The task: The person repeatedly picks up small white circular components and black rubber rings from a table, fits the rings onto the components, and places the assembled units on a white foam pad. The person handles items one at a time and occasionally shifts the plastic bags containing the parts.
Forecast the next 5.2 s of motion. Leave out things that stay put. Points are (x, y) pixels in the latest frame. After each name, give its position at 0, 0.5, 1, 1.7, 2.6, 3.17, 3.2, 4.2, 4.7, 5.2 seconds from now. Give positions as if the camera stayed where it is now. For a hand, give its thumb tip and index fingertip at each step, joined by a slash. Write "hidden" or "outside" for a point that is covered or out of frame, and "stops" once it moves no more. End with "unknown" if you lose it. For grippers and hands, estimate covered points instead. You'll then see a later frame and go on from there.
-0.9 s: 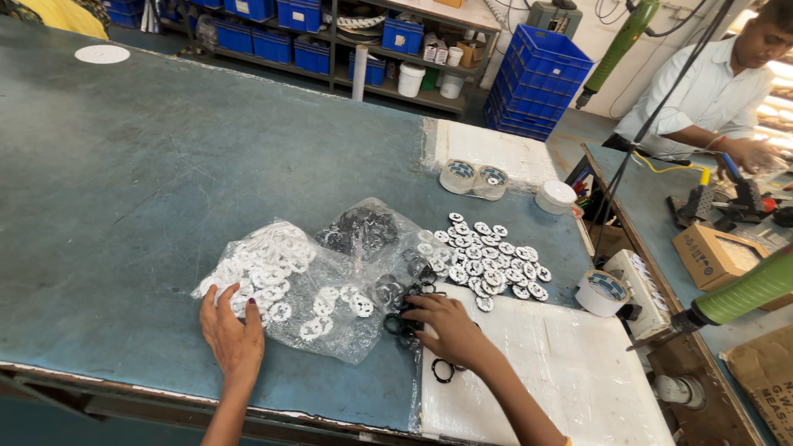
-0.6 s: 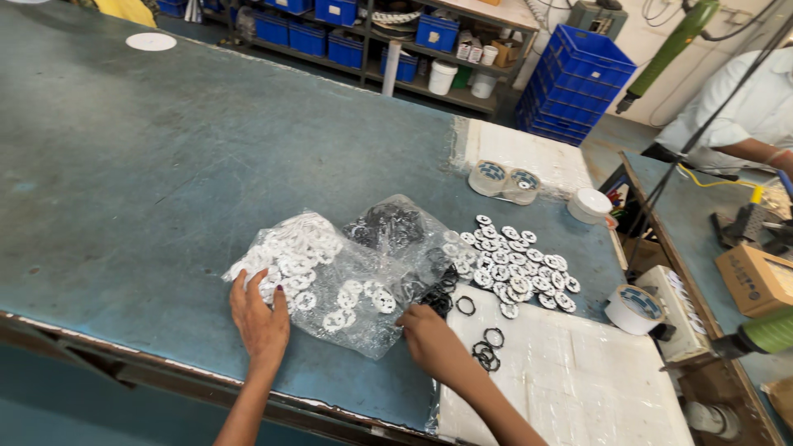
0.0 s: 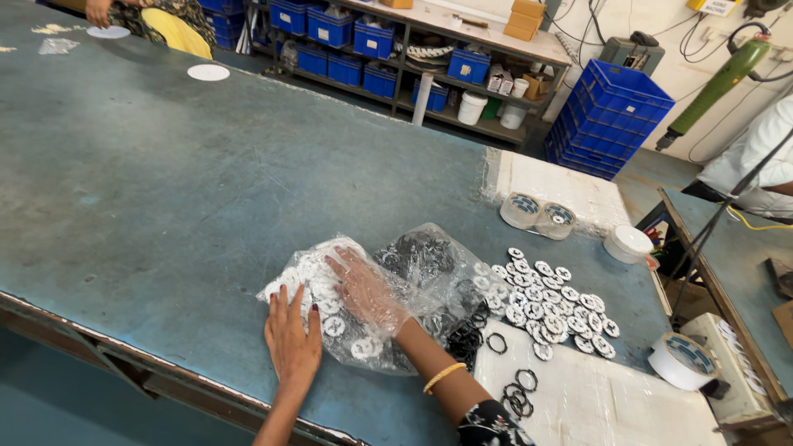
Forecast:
handful of white discs: (337, 263) (346, 289) (377, 344) (409, 353) stops
black rubber ring: hidden (490, 416) (490, 416) (490, 416) (483, 421) outside outside outside outside outside
left hand: (318, 302)/(301, 273) (322, 306)/(308, 279) (319, 304)/(306, 278) (305, 302)/(295, 277) (480, 434)/(467, 400) outside/(506, 430) outside/(506, 431) outside outside outside
right hand: (323, 284)/(320, 247) (314, 295)/(314, 263) (369, 353)/(364, 329) (463, 367)/(449, 351) outside/(567, 434) outside/(559, 433) outside/(557, 432) outside outside outside

